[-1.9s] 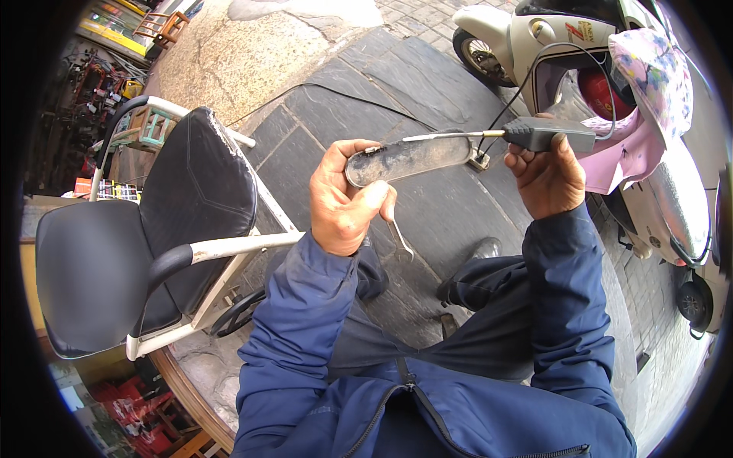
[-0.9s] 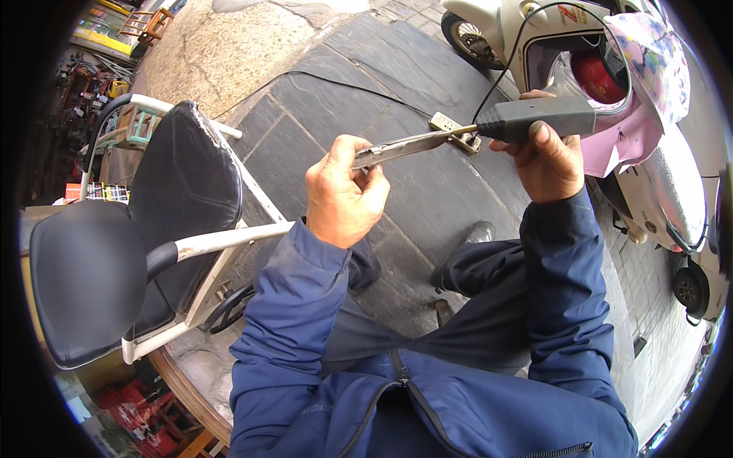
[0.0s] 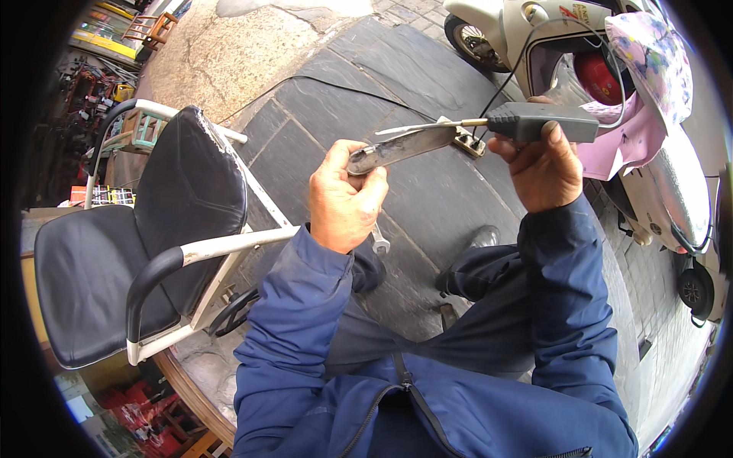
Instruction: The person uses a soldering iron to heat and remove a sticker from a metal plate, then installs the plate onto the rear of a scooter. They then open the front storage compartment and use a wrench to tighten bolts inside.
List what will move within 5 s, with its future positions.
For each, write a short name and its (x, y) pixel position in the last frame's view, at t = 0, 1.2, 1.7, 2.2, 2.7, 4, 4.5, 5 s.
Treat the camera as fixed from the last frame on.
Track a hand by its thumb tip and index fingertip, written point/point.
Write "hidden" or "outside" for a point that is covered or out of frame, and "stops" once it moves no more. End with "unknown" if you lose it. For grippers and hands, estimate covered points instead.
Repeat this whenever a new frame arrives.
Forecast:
oblong chrome name plate: (402, 148) (374, 126) (385, 141) (392, 147) (389, 146) (381, 130) stops
gray-handled soldering iron: (528, 123) (506, 138) (504, 138) (504, 136) (509, 135) (500, 143) (492, 152) (493, 151)
left hand: (380, 171)/(372, 149) (355, 151)/(356, 127) (336, 145)/(361, 146) (341, 149)/(360, 149) (347, 153)/(363, 150) (351, 164)/(355, 132) (341, 162)/(357, 129) (340, 162)/(357, 131)
right hand: (552, 128)/(532, 99) (538, 144)/(511, 123) (528, 143)/(510, 122) (524, 140)/(509, 121) (530, 138)/(514, 119) (529, 147)/(503, 128) (518, 155)/(494, 142) (519, 155)/(495, 142)

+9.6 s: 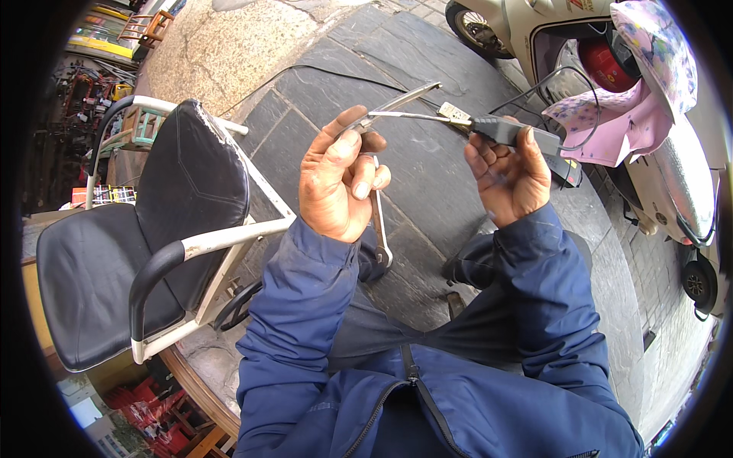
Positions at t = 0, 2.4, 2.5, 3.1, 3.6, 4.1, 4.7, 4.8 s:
oblong chrome name plate: (393, 106) (376, 113) (381, 114) (404, 131) (399, 132) (419, 166) stops
gray-handled soldering iron: (504, 131) (535, 121) (531, 121) (463, 135) (533, 120) stops
silver open-end wrench: (379, 222) (371, 217) (374, 219) (383, 228) (370, 225) (366, 237) (363, 245) (363, 245)
left hand: (347, 138)/(357, 111) (369, 152)/(362, 115) (379, 157)/(368, 119) (392, 156)/(390, 129) (359, 135)/(373, 124) (378, 150)/(390, 151) (386, 159)/(397, 163) (388, 156)/(397, 158)
right hand: (532, 133)/(506, 122) (551, 113)/(546, 110) (535, 112)/(543, 110) (443, 149)/(452, 134) (564, 117)/(533, 101) (560, 113)/(534, 104) stops

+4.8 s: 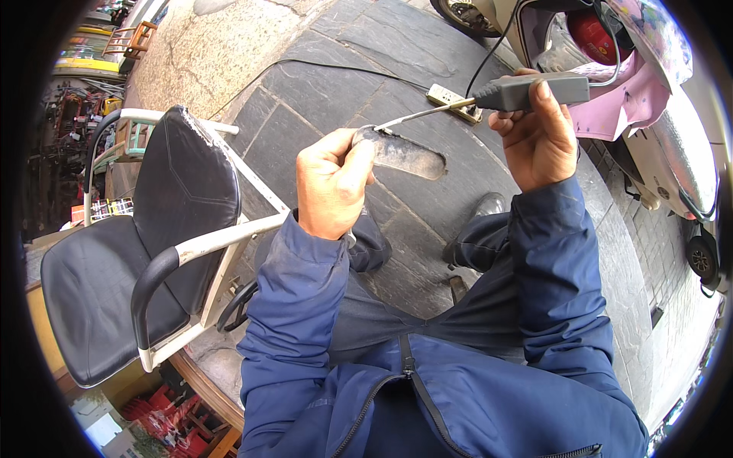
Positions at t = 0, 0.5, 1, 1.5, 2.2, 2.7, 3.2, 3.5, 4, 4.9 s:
oblong chrome name plate: (400, 152) (397, 151) (388, 124) (384, 111) stops
gray-handled soldering iron: (519, 93) (520, 93) (497, 106) (481, 110) (481, 109) (481, 109) (483, 109) (484, 109) (487, 108) (491, 106)
silver open-end wrench: (349, 236) (350, 238) (358, 218) stops
left hand: (368, 143)/(378, 144) (370, 143)/(379, 150) (352, 134)/(352, 111) (354, 131)/(349, 107) stops
right hand: (542, 84)/(523, 73) (540, 89)/(525, 70) (522, 103)/(501, 93) (507, 104)/(484, 98) stops

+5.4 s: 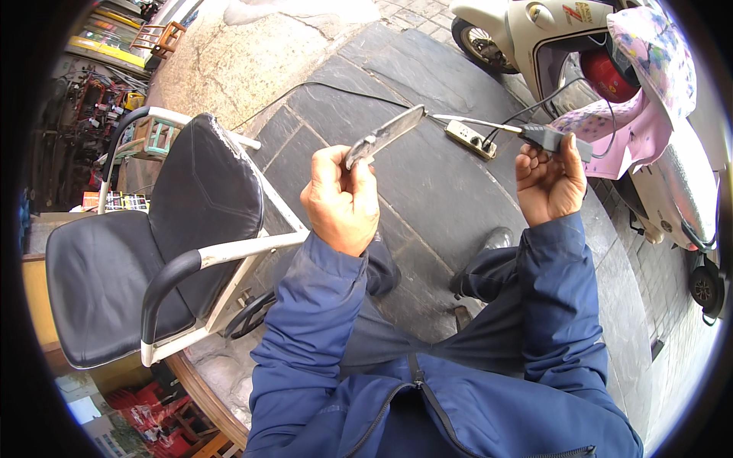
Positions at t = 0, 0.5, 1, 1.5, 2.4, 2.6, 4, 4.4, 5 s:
oblong chrome name plate: (385, 135) (403, 141) (426, 181) (426, 238) (419, 193) (416, 190) (425, 166) (436, 169) (373, 144)
left hand: (362, 159)/(352, 150) (367, 173)/(365, 159) (377, 182)/(375, 167) (378, 200)/(386, 193) (368, 176)/(374, 171) (367, 172)/(372, 171) (380, 179)/(382, 171) (386, 189)/(390, 180) (361, 180)/(354, 185)
right hand: (573, 138)/(550, 133) (581, 137)/(557, 131) (586, 139)/(562, 135) (583, 138)/(559, 133) (579, 142)/(549, 127) (576, 144)/(544, 126) (587, 143)/(558, 127) stops

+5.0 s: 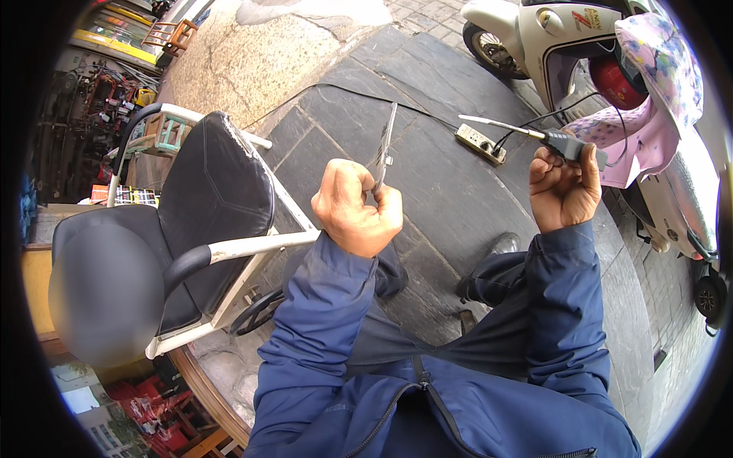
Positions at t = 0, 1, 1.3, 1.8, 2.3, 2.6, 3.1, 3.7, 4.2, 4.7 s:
oblong chrome name plate: (385, 147) (430, 153) (423, 138) (410, 122) (358, 113) (363, 114) (382, 125) (405, 128) (417, 129) (418, 129)
gray-handled soldering iron: (565, 145) (562, 141) (564, 140) (564, 141) (562, 143) (555, 143) (532, 148) (533, 147) (527, 149) (524, 151)
left hand: (372, 181)/(365, 186) (386, 169)/(389, 156) (381, 155)/(386, 163) (368, 154)/(375, 155) (367, 155)/(368, 154) (368, 157)/(372, 151) (387, 170)/(391, 159) (395, 177)/(400, 150) (394, 186)/(412, 147) (393, 188)/(413, 148)
right hand: (595, 151)/(567, 133) (587, 144)/(566, 142) (590, 144)/(568, 139) (590, 144)/(569, 140) (591, 145)/(566, 135) (584, 146)/(557, 133) (559, 144)/(536, 136) (560, 143)/(535, 136) (551, 144)/(529, 138) (550, 146)/(524, 139)

